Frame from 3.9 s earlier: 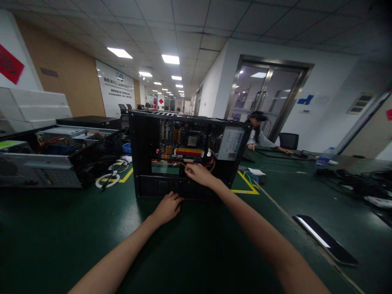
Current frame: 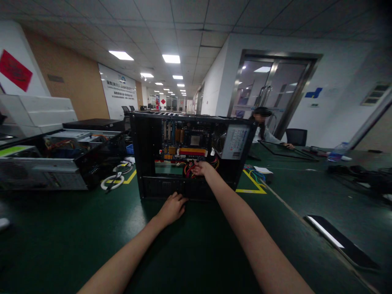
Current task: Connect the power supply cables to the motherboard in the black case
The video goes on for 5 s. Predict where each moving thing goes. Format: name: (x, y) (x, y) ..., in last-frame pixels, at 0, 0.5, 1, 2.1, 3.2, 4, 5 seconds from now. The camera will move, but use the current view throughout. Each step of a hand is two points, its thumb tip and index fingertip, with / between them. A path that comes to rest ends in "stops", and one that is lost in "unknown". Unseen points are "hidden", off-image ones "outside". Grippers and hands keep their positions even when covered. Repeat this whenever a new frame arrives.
red, yellow and black power cable bundle: (190, 169) (190, 170) (189, 170) (190, 169) (197, 174) (197, 174) (188, 168)
right hand: (195, 164)/(194, 163) (194, 164)/(194, 163) (194, 164)/(194, 164) (194, 164)/(194, 164) (199, 217)/(193, 216) (196, 225)/(191, 225) (190, 181)/(189, 181)

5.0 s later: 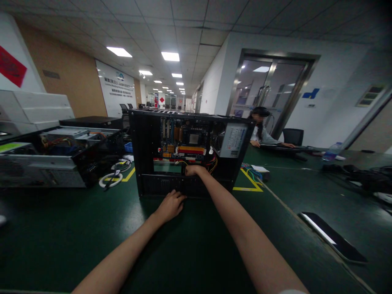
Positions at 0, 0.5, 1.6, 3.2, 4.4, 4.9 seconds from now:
right hand: (188, 179)/(187, 179) (187, 182)/(188, 184) (185, 171)/(188, 171) (192, 163)/(193, 163) stops

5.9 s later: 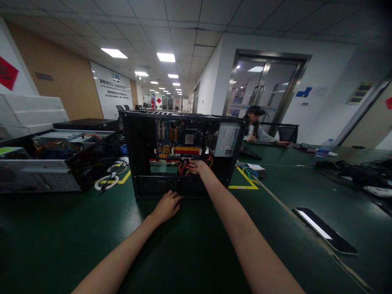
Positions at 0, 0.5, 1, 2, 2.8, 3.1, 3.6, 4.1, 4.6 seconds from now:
right hand: (189, 161)/(190, 162) (189, 160)/(189, 161) (190, 160)/(190, 162) (189, 162)/(189, 163) (190, 162)/(188, 162) (182, 202)/(180, 203) (184, 234)/(182, 234) (185, 233)/(183, 234) (189, 173)/(187, 176)

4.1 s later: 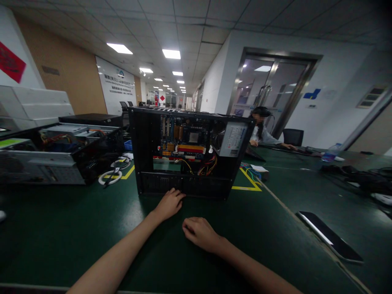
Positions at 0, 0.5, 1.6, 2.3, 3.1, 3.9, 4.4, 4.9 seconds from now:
red, yellow and black power cable bundle: (195, 171) (195, 171) (188, 165) stops
right hand: (186, 230)/(184, 231) (192, 172)/(190, 174) (185, 181)/(185, 182) (186, 176)/(187, 178) (188, 166)/(189, 167) (194, 163)/(193, 160) stops

